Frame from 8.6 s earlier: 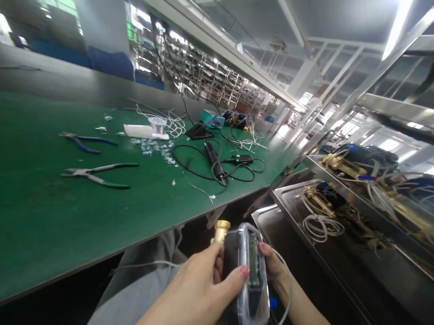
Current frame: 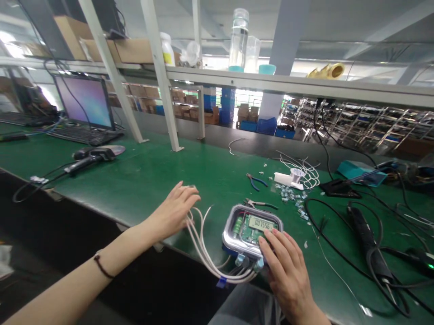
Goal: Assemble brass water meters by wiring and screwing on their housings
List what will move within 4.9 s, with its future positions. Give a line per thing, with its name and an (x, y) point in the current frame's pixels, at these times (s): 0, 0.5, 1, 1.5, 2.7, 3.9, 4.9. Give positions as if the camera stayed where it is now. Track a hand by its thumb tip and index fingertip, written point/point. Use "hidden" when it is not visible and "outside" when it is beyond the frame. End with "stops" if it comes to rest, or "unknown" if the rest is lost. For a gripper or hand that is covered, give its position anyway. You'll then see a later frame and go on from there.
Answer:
brass water meter with black housing and cable: (251, 239) (254, 243) (248, 234) (251, 248) (252, 232) (261, 241) (261, 242)
clear meter cover with circuit board: (252, 229) (259, 233) (255, 229) (256, 243) (250, 211) (266, 219) (268, 219)
green-handled cutting pliers: (258, 204) (258, 204) (258, 204) (258, 204) (255, 204) (298, 232) (286, 236)
coiled white sensor cable: (186, 209) (200, 205) stops
left hand: (191, 218)/(197, 203) (244, 271)/(262, 214) (245, 255)/(261, 212) (250, 265)/(238, 209) (242, 211)/(242, 214) (268, 227)/(273, 213) (270, 220)/(274, 217)
right hand: (270, 260)/(259, 242) (272, 279)/(261, 253) (281, 287)/(293, 256) (285, 265)/(280, 244) (268, 219)/(266, 198) (313, 253)/(297, 227) (304, 256)/(289, 235)

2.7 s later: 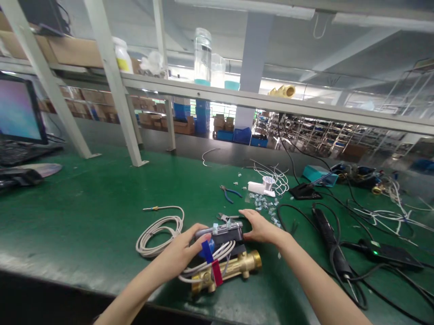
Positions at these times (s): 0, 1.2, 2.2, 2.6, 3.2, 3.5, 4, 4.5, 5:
brass water meter with black housing and cable: (224, 255) (231, 265) (232, 266) (230, 264) stops
clear meter cover with circuit board: (220, 230) (236, 237) (238, 238) (232, 236) (233, 237) (231, 236) stops
green-handled cutting pliers: (229, 218) (270, 246) (259, 253) (258, 252) (250, 252) (244, 250) (241, 251) (263, 269) (281, 271)
left hand: (211, 233)/(212, 235) (239, 248)/(244, 229) (241, 238)/(245, 233) (221, 214)/(221, 210) (221, 236)/(227, 233) (217, 237)/(224, 232) (217, 237)/(224, 232) (231, 210)/(226, 211) (235, 207)/(231, 203)
right hand: (242, 235)/(240, 211) (285, 266)/(269, 240) (276, 272)/(261, 250) (273, 272)/(262, 245) (255, 261)/(254, 241) (248, 261)/(248, 241) (248, 259)/(246, 243) (271, 281)/(266, 261) (286, 287)/(281, 266)

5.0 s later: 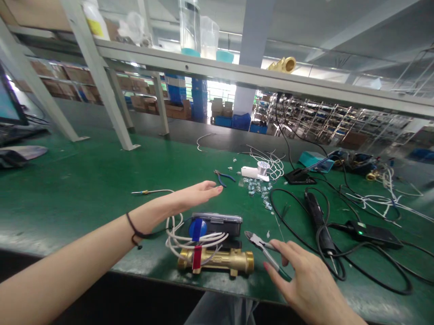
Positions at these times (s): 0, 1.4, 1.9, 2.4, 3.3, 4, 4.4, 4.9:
green-handled cutting pliers: (266, 250) (236, 238) (238, 239) (236, 239) (233, 197) stops
black tweezers: (283, 212) (283, 212) (283, 212) (283, 212) hidden (252, 219) (252, 224) (246, 222)
right hand: (270, 264)/(267, 246) (243, 261)/(246, 258) (250, 266)/(246, 255) (250, 261)/(249, 257) (264, 201)/(270, 198) (261, 223)/(260, 223) (260, 228)/(260, 231) (253, 220)/(258, 233)

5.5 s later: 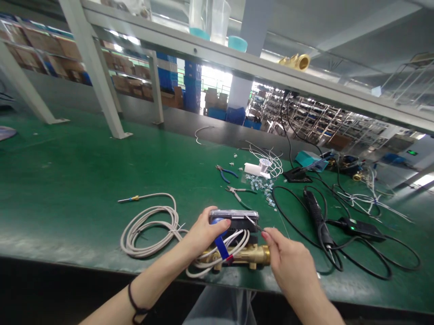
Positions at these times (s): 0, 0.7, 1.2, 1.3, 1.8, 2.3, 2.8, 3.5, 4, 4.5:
clear meter cover with circuit board: (235, 214) (234, 216) (229, 216) (229, 214) (235, 215) (234, 212) (235, 212) (235, 205) (234, 200) (235, 200)
black tweezers: (256, 226) (245, 225) (240, 222) (240, 222) (236, 224) (237, 225) (253, 217) (248, 209) (274, 203) (296, 198)
left hand: (228, 221)/(218, 210) (229, 221)/(218, 210) (230, 222)/(217, 209) (230, 221)/(217, 209) (232, 221)/(225, 215) (232, 218)/(223, 210) (236, 218)/(229, 214) (236, 218)/(229, 209) (238, 220)/(229, 213) (236, 218)/(229, 213)
right hand: (268, 238)/(263, 239) (257, 229)/(245, 228) (250, 223)/(248, 233) (251, 227)/(246, 233) (253, 249)/(240, 226) (259, 240)/(243, 225) (271, 228)/(257, 221) (263, 219)/(252, 208) (253, 196)/(247, 194) (292, 201)/(290, 205)

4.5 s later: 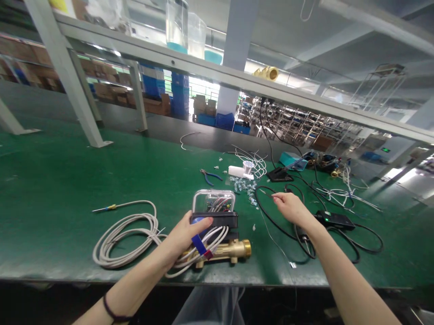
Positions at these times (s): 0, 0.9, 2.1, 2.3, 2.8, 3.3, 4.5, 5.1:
brass water meter with black housing and cable: (214, 235) (212, 240) (171, 233) stops
clear meter cover with circuit board: (214, 201) (210, 200) (202, 265) (203, 264) (204, 269) (203, 271) (205, 266) (204, 263)
green-handled cutting pliers: (220, 196) (220, 196) (220, 196) (220, 196) (227, 187) (244, 237) (219, 267) (211, 261)
black tweezers: (273, 195) hidden (275, 214) stops
left hand: (214, 218)/(210, 215) (211, 231)/(199, 203) (185, 310)/(196, 288) (200, 313)/(202, 301) (198, 304)/(199, 301) (194, 309)/(195, 303) (195, 308)/(198, 291) (202, 296)/(193, 288)
right hand: (269, 198)/(268, 203) (196, 191)/(202, 190) (220, 251)/(224, 247) (230, 216)/(233, 213) (234, 190)/(237, 200) (251, 259)/(242, 248) (239, 280)/(219, 256) (227, 261)/(212, 251)

